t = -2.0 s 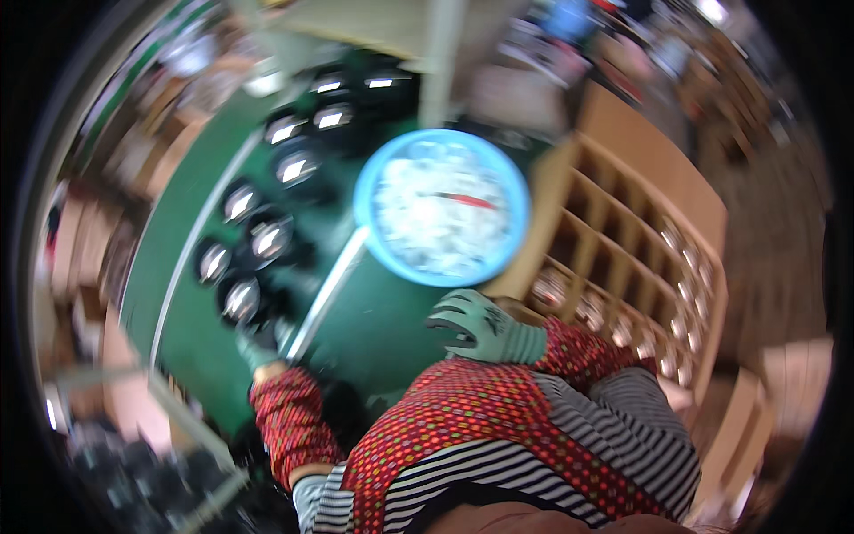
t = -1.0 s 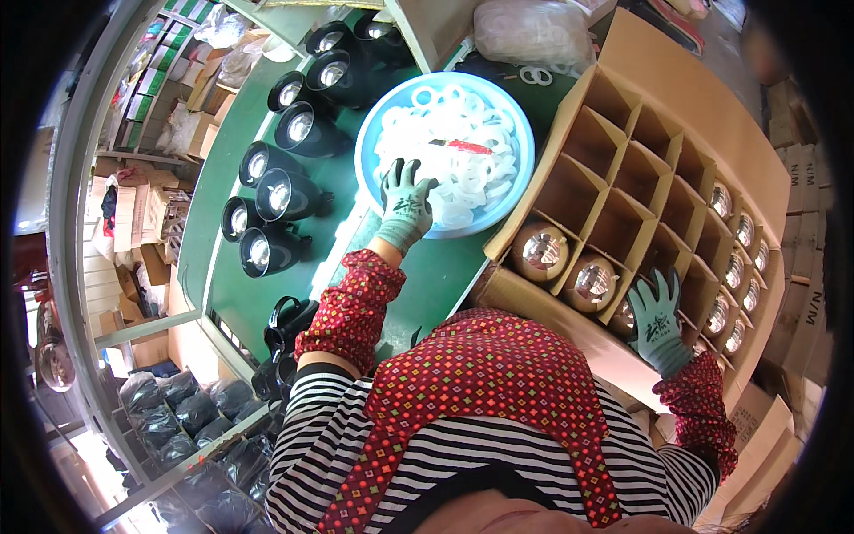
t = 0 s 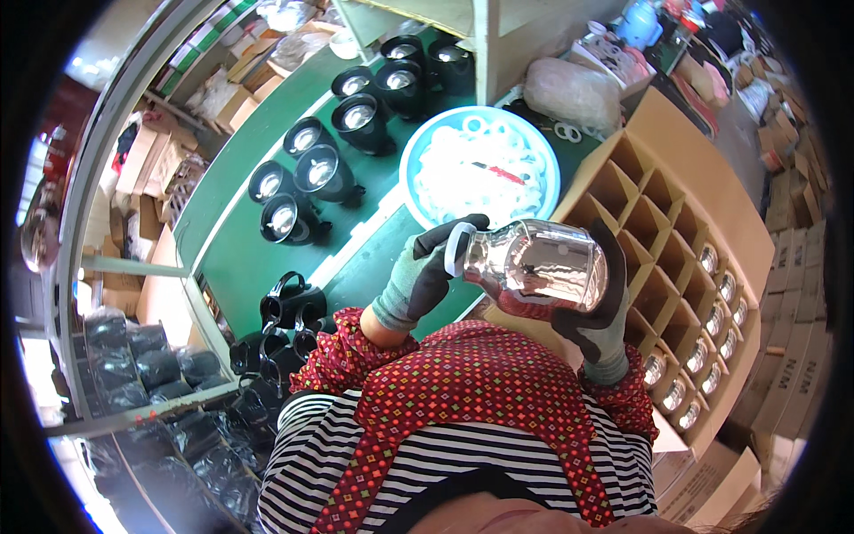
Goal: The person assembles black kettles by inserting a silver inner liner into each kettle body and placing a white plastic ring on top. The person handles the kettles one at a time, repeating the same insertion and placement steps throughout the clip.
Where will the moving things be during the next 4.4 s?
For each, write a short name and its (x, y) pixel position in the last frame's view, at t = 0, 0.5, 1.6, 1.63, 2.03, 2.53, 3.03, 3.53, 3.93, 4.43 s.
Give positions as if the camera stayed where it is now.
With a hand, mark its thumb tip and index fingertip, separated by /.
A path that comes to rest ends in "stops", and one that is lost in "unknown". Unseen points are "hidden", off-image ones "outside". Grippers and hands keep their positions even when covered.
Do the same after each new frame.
black kettle body: (291, 304) (291, 304) (291, 312) (294, 310) (271, 280) (412, 316) (483, 306) (369, 289) (285, 290) (251, 243)
silver inner liner: (536, 267) (473, 288) (451, 269) (453, 270) (470, 272) (495, 313) (502, 312) (362, 310) (271, 305) (247, 244)
white plastic ring: (458, 248) (406, 266) (433, 237) (434, 237) (444, 246) hidden hidden hidden hidden hidden
left hand: (458, 239)/(478, 220) (403, 283)/(396, 220) (312, 299)/(264, 276) (305, 306)/(260, 283) (270, 305)/(224, 275) (441, 364)/(386, 243) (468, 370)/(425, 252) (320, 313)/(325, 257) (285, 323)/(286, 290) (250, 255)/(254, 252)
right hand: (552, 322)/(594, 228) (491, 330)/(522, 242) (511, 253)/(478, 243) (514, 252)/(480, 242) (522, 261)/(488, 254) (501, 278)/(476, 261) (505, 277)/(484, 257) (472, 341)/(466, 271) (338, 317)/(321, 315) (363, 313)/(343, 290)

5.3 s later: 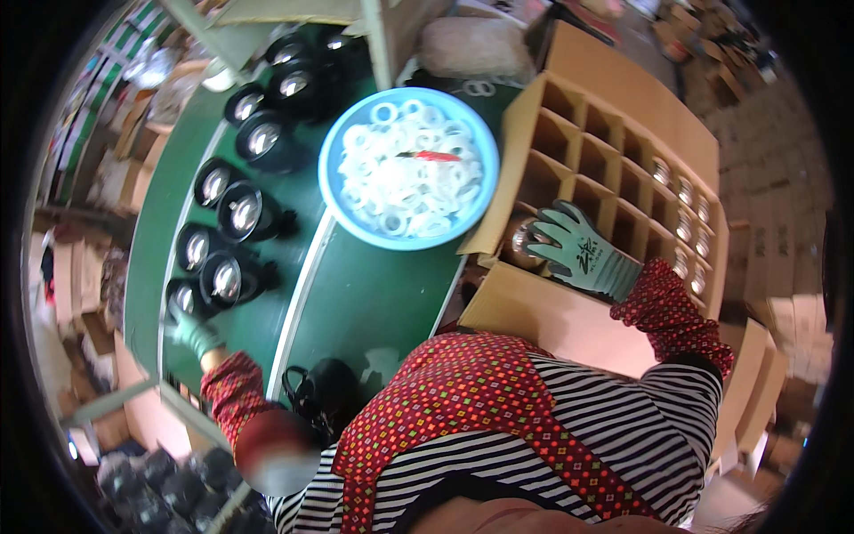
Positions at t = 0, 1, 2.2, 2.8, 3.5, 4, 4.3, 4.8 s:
black kettle body: (326, 391) (326, 391) (326, 391) (326, 391) (326, 391) (286, 432) (394, 451) (444, 368)
silver inner liner: (524, 242) (613, 240) (519, 308) (420, 358) (377, 356) (409, 308) (453, 385) (446, 412)
white plastic ring: hidden hidden (425, 315) (372, 315) (337, 314) (364, 280) hidden hidden
left hand: (170, 296)/(165, 302) (413, 229)/(390, 207) (452, 340)/(416, 304) (371, 368)/(328, 324) (321, 370)/(258, 396) (306, 472)/(221, 443) (431, 456)/(282, 411) (478, 414)/(354, 365)
right hand: (551, 269)/(532, 248) (573, 280)/(585, 190) (544, 307)/(533, 209) (464, 260)/(404, 279) (424, 280)/(388, 286) (453, 243)/(415, 248) (440, 316)/(398, 297) (452, 357)/(413, 330)

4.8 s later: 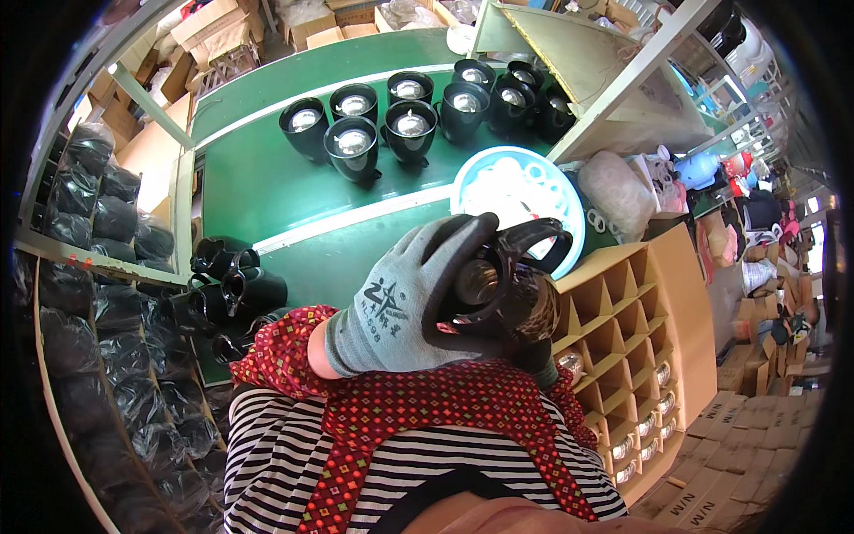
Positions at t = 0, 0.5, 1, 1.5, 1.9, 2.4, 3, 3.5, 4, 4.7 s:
black kettle body: (504, 294) (470, 265) (346, 204) (288, 172) (285, 169) (285, 165) (306, 161) stops
silver inner liner: (507, 300) (420, 253) (341, 211) (287, 170) (287, 164) (290, 160) (302, 157) stops
silver inner liner: (570, 366) (570, 366) (570, 366) (570, 366) (570, 366) (559, 372) (599, 365) (583, 337) (568, 285) (504, 273)
white plastic ring: hidden hidden hidden hidden hidden hidden hidden hidden (503, 239) (469, 247)
left hand: (489, 348)/(495, 220) (422, 302)/(401, 197) (307, 233)/(324, 213) (278, 189)/(289, 192) (278, 181)/(279, 174) (301, 175)/(305, 173) (483, 261)/(483, 253) (488, 218)/(488, 209) (509, 246)/(511, 234) (485, 279)/(491, 212)
right hand: (469, 325)/(464, 285) (533, 297)/(531, 268) (384, 261)/(376, 248) (375, 282)/(364, 251) (499, 336)/(514, 316) (560, 390)/(562, 355) (579, 398)/(626, 352) (562, 366)/(622, 336) (544, 318)/(610, 285) (501, 300)/(507, 262)

